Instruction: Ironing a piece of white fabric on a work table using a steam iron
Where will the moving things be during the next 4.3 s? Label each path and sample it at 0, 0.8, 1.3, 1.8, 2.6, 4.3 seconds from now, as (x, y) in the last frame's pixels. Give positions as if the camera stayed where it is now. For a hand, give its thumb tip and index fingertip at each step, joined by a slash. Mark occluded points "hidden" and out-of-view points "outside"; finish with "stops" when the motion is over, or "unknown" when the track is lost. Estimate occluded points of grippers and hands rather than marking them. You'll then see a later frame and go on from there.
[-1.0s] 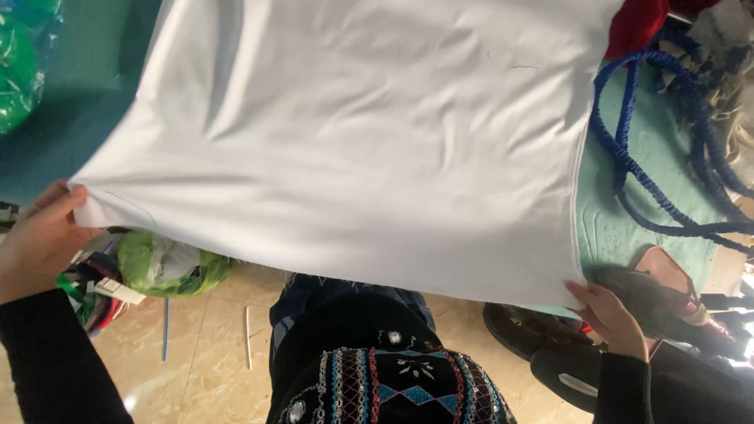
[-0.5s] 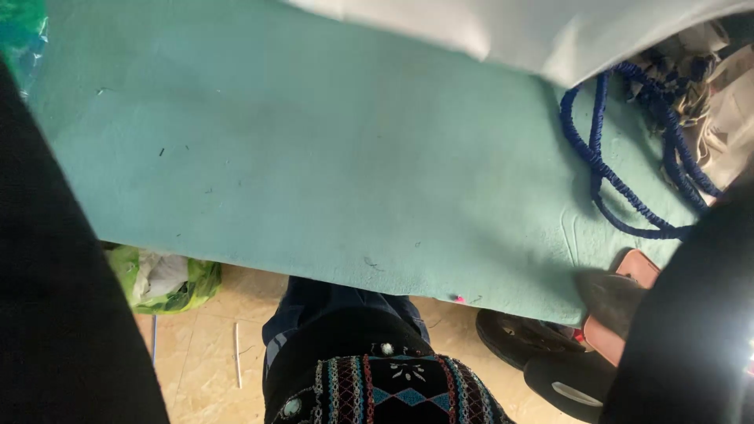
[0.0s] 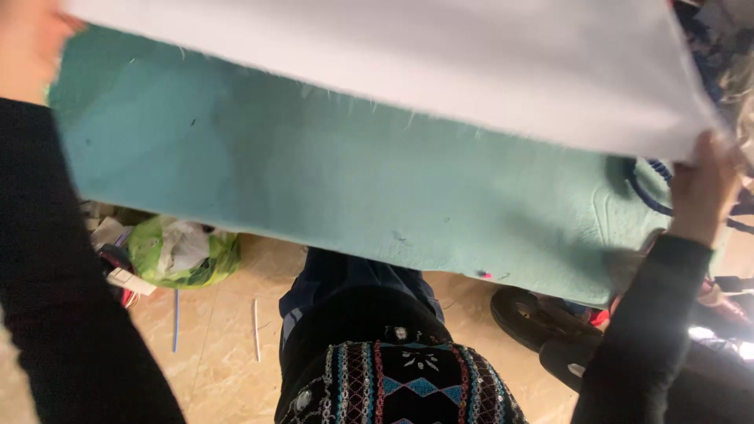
white fabric: (412, 53) (403, 125) stops
left hand: outside (161, 152)/(146, 167) (217, 161)/(188, 135) (140, 195)/(82, 184) (521, 224)/(511, 175) (525, 277)/(532, 255)
right hand: (705, 130)/(710, 124) (580, 243)/(601, 247) (572, 233)/(592, 226) (540, 262)/(571, 257) (686, 304)/outside unknown

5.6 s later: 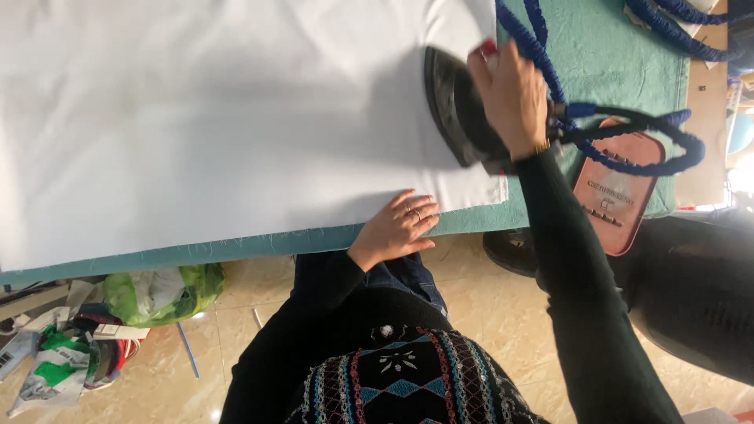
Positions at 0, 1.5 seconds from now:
steam iron with blue hose: (471, 108) (431, 170)
left hand: (434, 244)/(436, 217) (392, 218)/(385, 218)
right hand: (474, 53)/(494, 67) (415, 179)/(442, 157)

